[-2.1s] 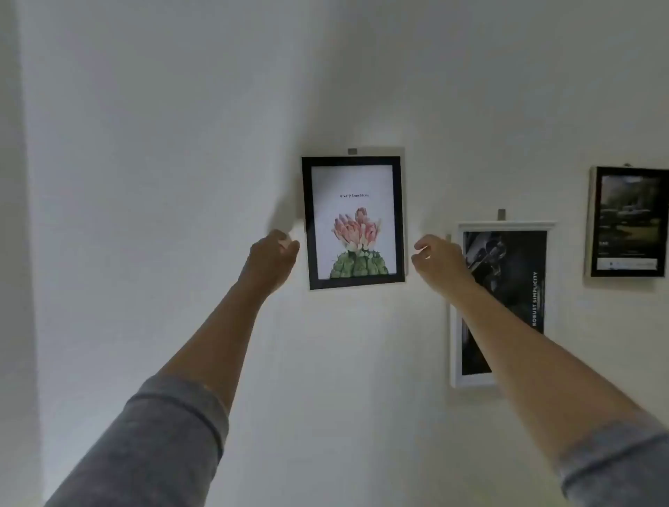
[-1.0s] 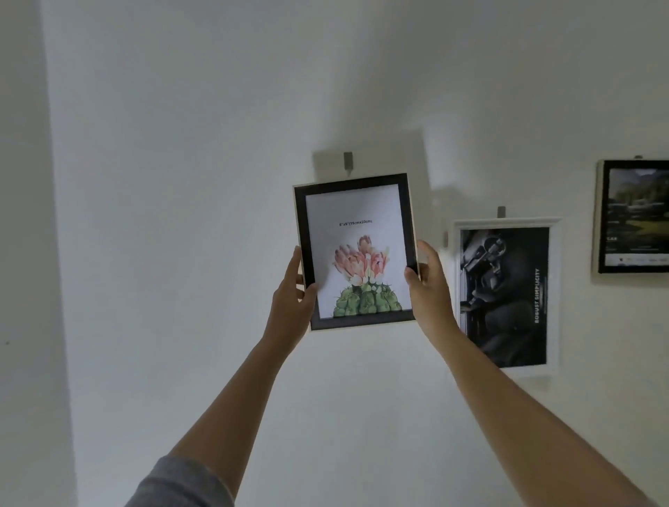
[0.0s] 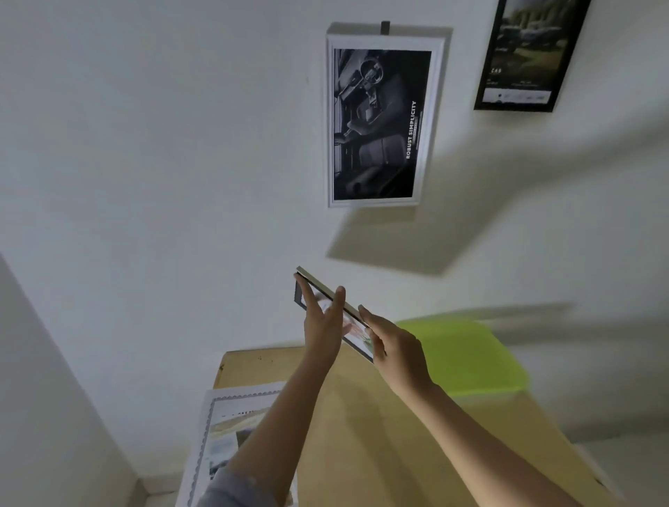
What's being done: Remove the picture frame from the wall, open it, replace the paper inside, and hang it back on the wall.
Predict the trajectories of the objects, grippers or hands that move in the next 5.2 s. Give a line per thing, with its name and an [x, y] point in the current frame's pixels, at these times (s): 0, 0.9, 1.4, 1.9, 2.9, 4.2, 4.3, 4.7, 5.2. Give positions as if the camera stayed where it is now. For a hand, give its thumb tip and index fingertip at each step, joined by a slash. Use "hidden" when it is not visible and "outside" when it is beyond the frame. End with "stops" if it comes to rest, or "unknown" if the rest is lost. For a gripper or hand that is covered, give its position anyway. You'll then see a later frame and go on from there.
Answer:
black picture frame with grey back: [337, 315] [303, 397] [342, 457] [370, 480] [366, 475] stops
brown backing board with stand: hidden [304, 397] [342, 457] [370, 480] [366, 475] stops
left hand: [342, 287]/[298, 267] [254, 375]/[238, 352] [290, 435]/[289, 407] [323, 483]/[336, 449] [323, 471]/[314, 449] [325, 473]/[318, 457] stops
right hand: [372, 337]/[359, 310] [364, 386]/[358, 367] [393, 445]/[381, 430] [418, 483]/[413, 467] [415, 486]/[413, 470] [357, 417]/[354, 412] [357, 416]/[354, 413] [356, 414]/[353, 411] [352, 451]/[361, 433]

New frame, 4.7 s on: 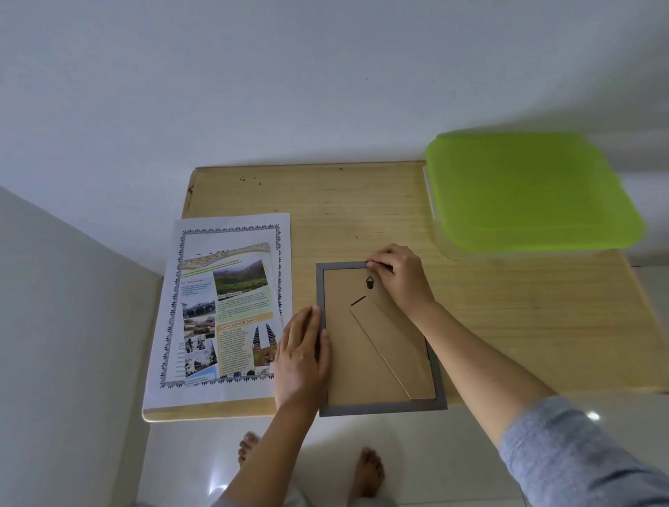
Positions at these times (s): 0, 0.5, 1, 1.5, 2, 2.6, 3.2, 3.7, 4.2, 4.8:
brown backing board with stand: [376, 337] [375, 336] [375, 335] [430, 328] [475, 333] [485, 329] stops
cactus print with white back: hidden hidden hidden [370, 347] [370, 347] [376, 340] [364, 338] [426, 303] [547, 330] [590, 328]
right hand: [371, 264]/[367, 259] [362, 311]/[376, 289] [359, 320]/[376, 296] [421, 313]/[438, 290] [470, 319]/[482, 299] [377, 355]/[402, 322] [371, 357]/[402, 332] [451, 339]/[474, 311] [555, 359]/[568, 356] [582, 349]/[573, 323]

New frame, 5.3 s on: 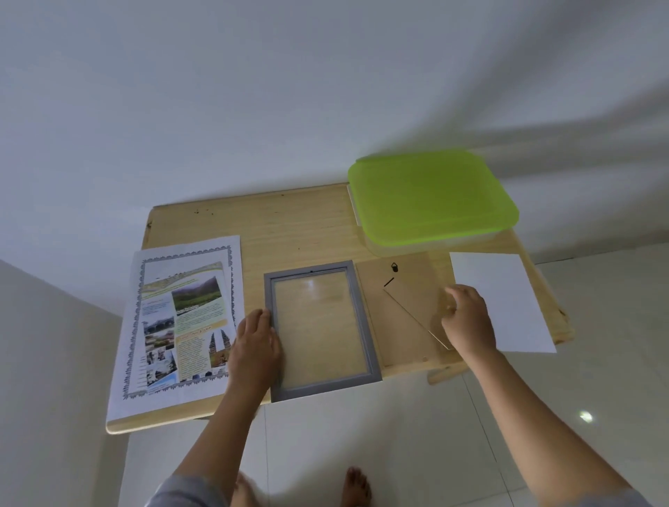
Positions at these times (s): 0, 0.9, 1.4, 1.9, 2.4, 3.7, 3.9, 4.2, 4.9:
colorful travel brochure page: [185, 327] [185, 327] [179, 320] [230, 277] [277, 255] [315, 329] stops
left hand: [273, 328]/[268, 313] [150, 374]/[144, 340] [157, 361]/[146, 335] [225, 233]/[196, 199] [266, 249]/[253, 215] [283, 330]/[267, 312] [283, 328]/[266, 310] [300, 353]/[269, 317] [307, 404]/[267, 326]
right hand: [453, 309]/[444, 288] [209, 346]/[226, 316] [215, 325]/[209, 319] [256, 295]/[258, 265] [305, 317]/[301, 287] [316, 346]/[315, 319] [316, 339]/[314, 314] [374, 301]/[380, 280] [395, 296]/[402, 289]

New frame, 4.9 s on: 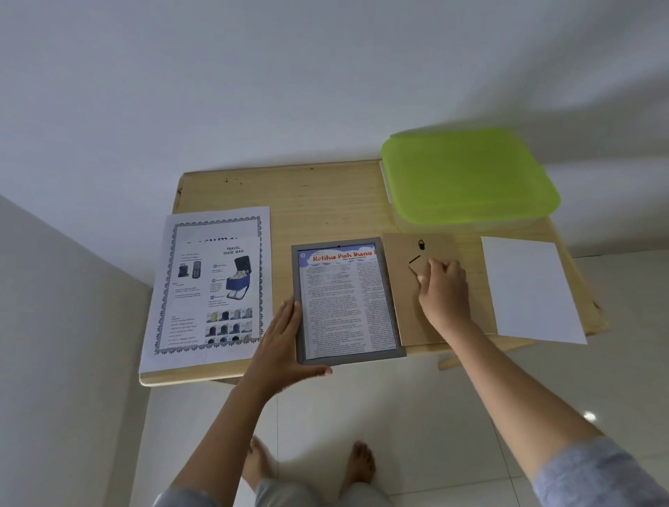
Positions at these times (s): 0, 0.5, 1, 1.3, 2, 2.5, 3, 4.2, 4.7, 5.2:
black picture frame with grey back: [346, 300] [339, 301] [337, 299] [337, 299] [339, 298] [340, 299] [341, 297] [345, 250] [300, 219] [187, 202]
brown backing board with stand: [434, 287] [345, 304] [338, 300] [338, 299] [339, 298] [339, 298] [339, 297] [342, 253] hidden hidden
colorful travel brochure page: [346, 301] [346, 301] hidden hidden hidden hidden hidden hidden hidden [196, 193]
left hand: [335, 372]/[296, 295] [324, 373]/[293, 295] [319, 370]/[293, 295] [320, 368]/[292, 295] [320, 368]/[290, 296] [322, 368]/[293, 297] [327, 370]/[296, 296] [345, 211]/[315, 185] [301, 196]/[245, 172] [141, 190]/[102, 155]
right hand: [425, 276]/[432, 269] [338, 284]/[347, 278] [329, 285]/[340, 275] [330, 282]/[341, 270] [331, 259]/[339, 240] [332, 260]/[339, 243] [380, 295]/[389, 276] [377, 245]/[373, 221] [338, 246]/[318, 221] [208, 234]/[195, 210]

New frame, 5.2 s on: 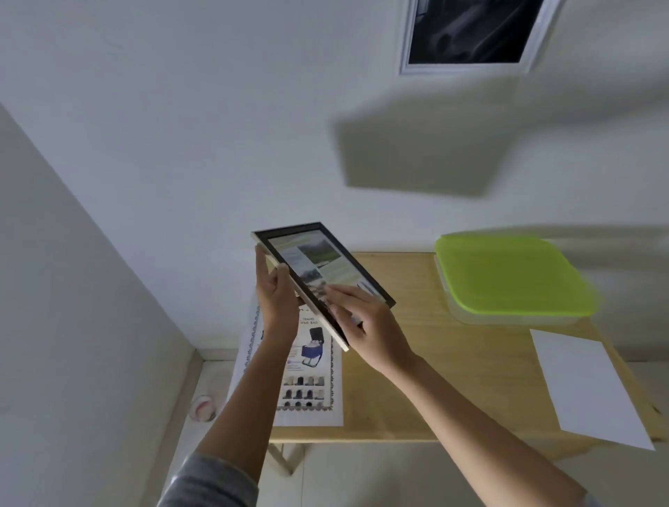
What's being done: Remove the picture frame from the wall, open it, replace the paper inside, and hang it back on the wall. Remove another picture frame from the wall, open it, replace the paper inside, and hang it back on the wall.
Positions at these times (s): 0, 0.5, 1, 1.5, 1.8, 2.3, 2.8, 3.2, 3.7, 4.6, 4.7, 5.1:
black picture frame with grey back: [323, 280] [265, 260] [273, 35] outside outside outside outside outside outside outside stops
colorful travel brochure page: [323, 274] [265, 260] [275, 35] outside outside outside outside outside outside outside stops
left hand: [283, 268]/[261, 242] [195, 223]/[194, 203] outside outside outside outside outside outside outside outside outside outside
right hand: [336, 305]/[325, 286] [306, 251]/[301, 237] [330, 13]/outside outside outside outside outside outside outside outside outside outside

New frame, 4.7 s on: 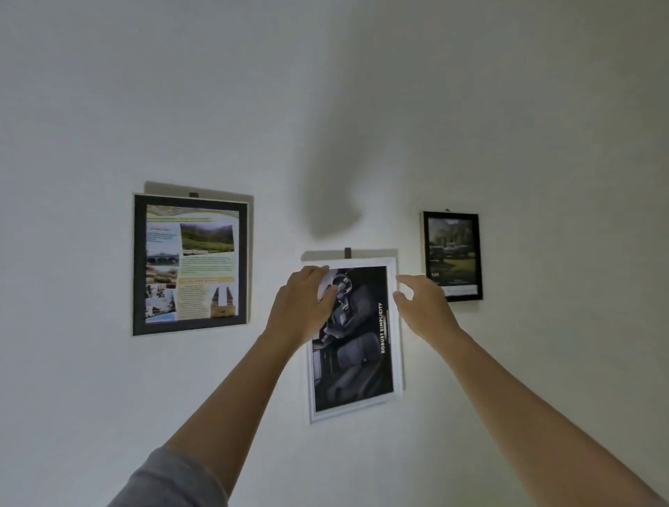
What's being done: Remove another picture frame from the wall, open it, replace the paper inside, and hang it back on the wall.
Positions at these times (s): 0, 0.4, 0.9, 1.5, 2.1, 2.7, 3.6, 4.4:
black frame with truck picture: [453, 256] [453, 256] [439, 259] [440, 256] [441, 282] outside outside outside
left hand: [331, 281]/[325, 260] [440, 274]/[427, 253] [437, 270]/[423, 248] [435, 266]/[428, 245] [431, 308]/[418, 280] outside/[357, 489] outside outside
right hand: [392, 288]/[392, 271] [481, 282]/[479, 268] [479, 268]/[479, 258] [481, 267]/[483, 254] [499, 293]/[501, 277] outside outside outside

